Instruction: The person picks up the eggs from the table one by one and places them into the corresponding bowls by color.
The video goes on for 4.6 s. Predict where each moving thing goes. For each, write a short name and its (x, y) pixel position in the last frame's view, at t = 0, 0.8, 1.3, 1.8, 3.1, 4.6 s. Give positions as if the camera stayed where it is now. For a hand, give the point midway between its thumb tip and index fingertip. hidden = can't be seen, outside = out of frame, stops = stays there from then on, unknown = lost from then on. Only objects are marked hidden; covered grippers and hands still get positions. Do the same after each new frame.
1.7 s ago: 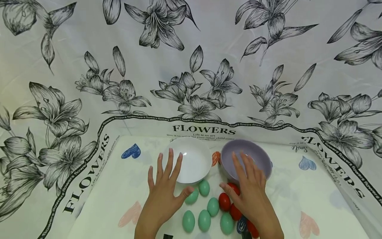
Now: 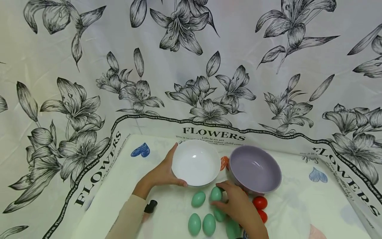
green egg: (215, 195) (194, 156) (188, 158) (187, 160) (190, 163) (190, 163)
right hand: (209, 195) (188, 157) (182, 159) (181, 160) (213, 177) (212, 215)

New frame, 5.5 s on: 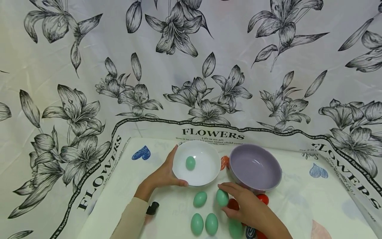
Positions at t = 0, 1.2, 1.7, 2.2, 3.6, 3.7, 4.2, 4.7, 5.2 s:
green egg: (222, 198) (201, 158) (199, 157) (199, 160) stops
right hand: (215, 199) (195, 159) (193, 157) (194, 160) (191, 163) (191, 163) (198, 161) (214, 163) (219, 184)

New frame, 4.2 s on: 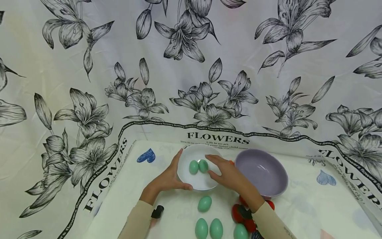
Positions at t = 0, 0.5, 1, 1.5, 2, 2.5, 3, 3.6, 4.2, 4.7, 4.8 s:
green egg: (216, 229) (216, 229) (216, 229) (216, 229) (216, 229) (216, 230) (216, 229) (225, 211) (225, 183) (216, 168) (214, 166)
right hand: (203, 165) (220, 167) (224, 188) (215, 217) (211, 233) (208, 234) (207, 235) (217, 212) (218, 184) (210, 169) (208, 167)

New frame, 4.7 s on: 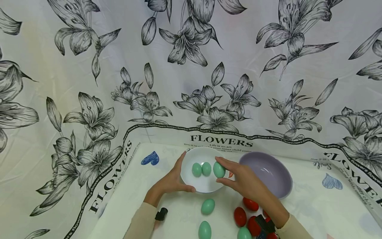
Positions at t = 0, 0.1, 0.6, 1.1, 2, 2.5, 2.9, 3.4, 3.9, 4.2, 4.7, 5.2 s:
green egg: (219, 170) (217, 168) (214, 166) (214, 168) stops
right hand: (213, 171) (211, 169) (208, 167) (208, 168) (206, 170) (206, 171) (206, 171) (206, 170) (212, 158) (221, 151) (235, 170) (218, 204)

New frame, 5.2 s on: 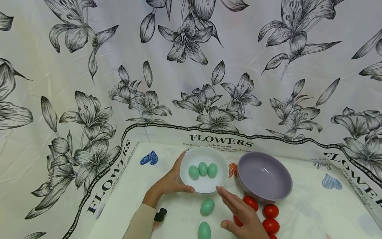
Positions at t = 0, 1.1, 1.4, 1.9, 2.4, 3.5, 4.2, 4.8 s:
green egg: (204, 232) (207, 231) (206, 232) (206, 231) (210, 218) (204, 178) (199, 178) (198, 180)
right hand: (218, 205) (200, 235) (200, 238) (199, 238) (203, 218) (199, 179) (194, 179) (192, 181)

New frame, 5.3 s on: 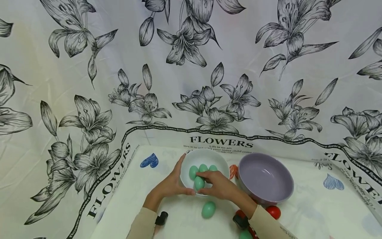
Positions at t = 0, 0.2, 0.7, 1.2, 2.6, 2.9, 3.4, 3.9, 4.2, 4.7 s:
right hand: (192, 184) (192, 186) (193, 187) (194, 186) (208, 204) (204, 209) (200, 209) (200, 211) (199, 213) (199, 202)

